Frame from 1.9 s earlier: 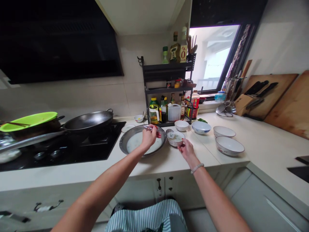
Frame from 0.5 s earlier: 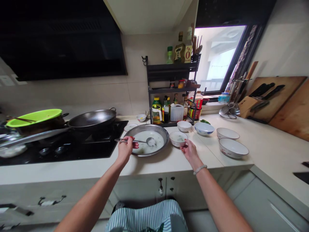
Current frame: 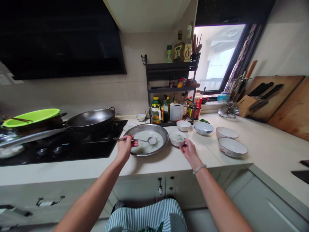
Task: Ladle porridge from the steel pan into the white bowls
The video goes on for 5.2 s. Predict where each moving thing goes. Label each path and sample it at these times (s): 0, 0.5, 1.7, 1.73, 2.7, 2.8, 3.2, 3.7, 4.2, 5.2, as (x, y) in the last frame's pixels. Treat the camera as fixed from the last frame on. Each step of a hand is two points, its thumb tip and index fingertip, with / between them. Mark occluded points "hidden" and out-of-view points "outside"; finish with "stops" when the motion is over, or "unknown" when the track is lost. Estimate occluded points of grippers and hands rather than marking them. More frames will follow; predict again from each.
steel ladle: (138, 140) (139, 140) (150, 129) (151, 129) (146, 133) (142, 136) (138, 143) (134, 140) (134, 140) (134, 137)
left hand: (132, 136)/(132, 137) (132, 135)/(133, 137) (143, 125)/(144, 126) (145, 124)/(145, 126) (141, 128)/(142, 131) (137, 131)/(138, 134) (135, 138)/(135, 141) (129, 136)/(129, 138) (129, 136)/(130, 137) (128, 134)/(128, 134)

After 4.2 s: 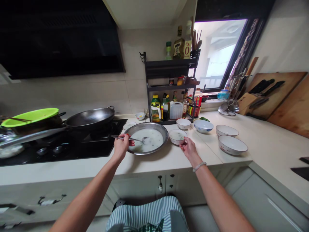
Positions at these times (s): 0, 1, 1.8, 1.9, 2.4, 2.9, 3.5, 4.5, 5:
steel ladle: (134, 139) (134, 136) (138, 135) (139, 134) (159, 127) (165, 130) (136, 138) (133, 138) (132, 139)
left hand: (129, 135)/(130, 136) (128, 133)/(128, 133) (131, 131)/(131, 132) (132, 130)/(133, 130) (153, 122)/(154, 123) (163, 129)/(162, 131) (133, 133)/(132, 136) (127, 134)/(127, 135) (127, 135)/(128, 137)

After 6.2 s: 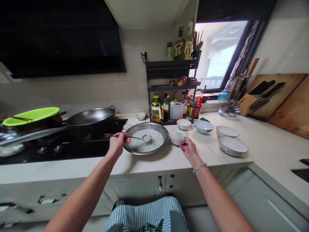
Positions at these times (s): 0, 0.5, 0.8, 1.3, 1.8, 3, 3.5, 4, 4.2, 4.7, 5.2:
steel ladle: (131, 137) (133, 134) (134, 133) (137, 131) (152, 122) (145, 130) (139, 139) (133, 135) (133, 135) (141, 130) (163, 127)
left hand: (125, 133)/(125, 134) (126, 131)/(127, 131) (128, 129)/(129, 130) (130, 127)/(132, 127) (145, 118)/(146, 117) (141, 126)/(142, 128) (137, 135)/(136, 138) (127, 131)/(127, 132) (127, 131)/(128, 132) (135, 126)/(135, 126) (158, 122)/(159, 124)

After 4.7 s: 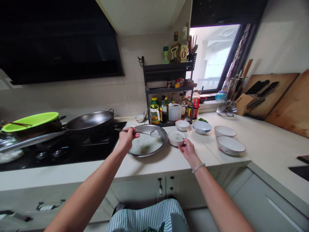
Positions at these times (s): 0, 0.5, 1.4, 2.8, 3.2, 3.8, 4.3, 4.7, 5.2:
steel ladle: (140, 132) (161, 129) (153, 129) (130, 141) (130, 140) (146, 130) (165, 130) (161, 132) (134, 136)
left hand: (133, 129)/(134, 129) (156, 123)/(157, 126) (144, 126)/(145, 127) (123, 137)/(123, 138) (124, 136)/(123, 136) (139, 126)/(140, 126) (163, 127)/(163, 130) (159, 129)/(159, 131) (128, 132)/(129, 135)

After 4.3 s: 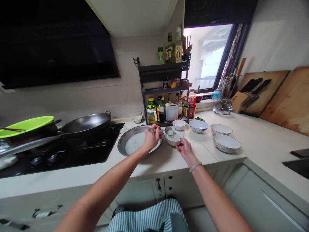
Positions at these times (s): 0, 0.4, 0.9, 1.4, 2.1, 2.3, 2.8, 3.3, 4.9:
steel ladle: (162, 130) (158, 132) (130, 138) (124, 142) (123, 144) (123, 144) (124, 146) (134, 152) (138, 155)
small white bowl: (174, 139) (174, 139) (173, 137) (172, 135) (169, 133) (167, 131) (165, 128) stops
small white bowl: (180, 125) (180, 125) (180, 125) (180, 125) (180, 125) (180, 125) (180, 125) (180, 125) (147, 190)
left hand: (159, 127)/(160, 130) (155, 129)/(155, 132) (124, 134)/(126, 137) (117, 138)/(119, 140) (117, 140)/(119, 142) (118, 140)/(121, 143) (120, 143)/(123, 147) (137, 152)/(137, 156) (101, 212)/(133, 181)
right hand: (179, 138)/(181, 139) (179, 138)/(181, 139) (178, 137)/(179, 138) (176, 137)/(178, 134) (172, 134)/(175, 131) (170, 132)/(173, 129) (171, 126)/(175, 126) (180, 123)/(182, 123) unknown

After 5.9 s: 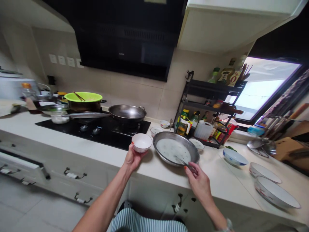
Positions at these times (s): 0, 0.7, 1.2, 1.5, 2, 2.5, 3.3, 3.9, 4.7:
steel ladle: (185, 164) (184, 147) (176, 145) (183, 144) (186, 143) (187, 143) (186, 135) (159, 133) (156, 140)
small white bowl: (142, 142) (145, 136) stops
left hand: (136, 141)/(138, 137) (138, 133)/(143, 133) stops
right hand: (186, 165)/(189, 161) (186, 148)/(186, 147) (179, 144)/(177, 146) (187, 140)/(187, 142) (191, 139)/(193, 141) (193, 139)/(195, 140) (194, 131)/(196, 131) (163, 128)/(163, 130) (165, 149)/(158, 148)

